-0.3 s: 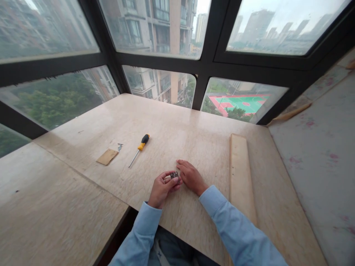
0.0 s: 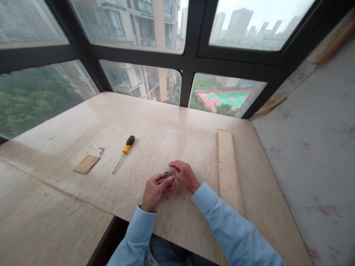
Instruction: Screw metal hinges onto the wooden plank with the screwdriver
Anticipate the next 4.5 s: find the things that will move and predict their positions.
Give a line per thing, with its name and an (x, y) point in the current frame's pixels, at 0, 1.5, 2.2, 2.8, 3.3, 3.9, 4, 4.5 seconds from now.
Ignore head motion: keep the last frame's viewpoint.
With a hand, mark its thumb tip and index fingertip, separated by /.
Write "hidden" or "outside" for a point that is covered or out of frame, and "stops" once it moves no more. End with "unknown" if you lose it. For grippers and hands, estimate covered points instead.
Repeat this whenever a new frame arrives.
small metal hinge: (169, 175) (218, 165) (220, 162) stops
left hand: (174, 178)/(171, 176) (221, 166)/(217, 161) (223, 166)/(221, 162) (224, 166)/(221, 165) stops
right hand: (175, 168)/(167, 167) (216, 184)/(236, 170) (221, 185)/(239, 171) (219, 184)/(239, 170) (218, 184)/(231, 170) (217, 182)/(224, 168) (217, 181)/(223, 167) (217, 180)/(221, 168)

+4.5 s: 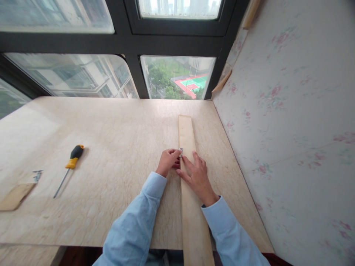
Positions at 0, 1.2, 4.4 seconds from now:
right hand: (178, 170)/(183, 156) (179, 169)/(183, 156) (50, 173)/(46, 174)

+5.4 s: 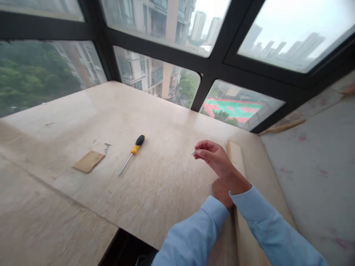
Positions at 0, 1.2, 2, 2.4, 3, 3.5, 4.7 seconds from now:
small silver screw: (194, 153) (235, 175) stops
right hand: (197, 151)/(197, 148) (240, 176)/(235, 174) (240, 177)/(234, 174) (241, 180)/(241, 170) (237, 182)/(238, 171) (237, 181)/(237, 172) (237, 184)/(236, 175)

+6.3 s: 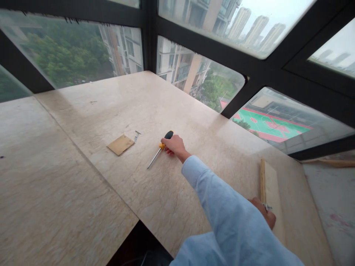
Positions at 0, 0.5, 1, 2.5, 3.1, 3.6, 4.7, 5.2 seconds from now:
yellow and black screwdriver: (161, 148) (176, 149) (299, 179) (336, 212) (334, 216) (345, 222) outside (343, 223)
right hand: (161, 142)/(164, 145) (178, 141)/(177, 146) (321, 177)/(299, 169) (344, 215)/(332, 203) (340, 220)/(330, 209) (344, 222)/outside outside (347, 230)/(349, 201)

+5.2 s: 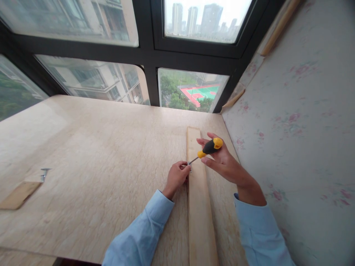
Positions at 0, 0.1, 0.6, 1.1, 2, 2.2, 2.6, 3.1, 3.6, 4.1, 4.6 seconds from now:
right hand: (203, 157)/(207, 135) (205, 155)/(206, 137) (206, 155)/(205, 138) (205, 155)/(204, 140) (200, 154)/(206, 136) (203, 152)/(206, 135) (203, 154)/(206, 134) (204, 153)/(209, 132) (198, 151)/(207, 131) (199, 151)/(209, 130) (202, 154)/(212, 129)

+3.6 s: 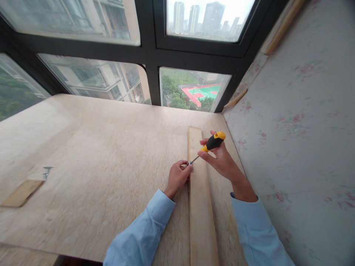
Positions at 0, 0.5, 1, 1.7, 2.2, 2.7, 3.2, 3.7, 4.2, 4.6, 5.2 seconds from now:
right hand: (200, 151)/(208, 131) (200, 151)/(211, 130) (204, 154)/(214, 129) (202, 154)/(209, 132) (205, 156)/(210, 131) (206, 151)/(216, 129) (208, 153)/(215, 130) (200, 152)/(210, 135) (210, 152)/(214, 132) (210, 153)/(217, 131) (209, 155)/(212, 139)

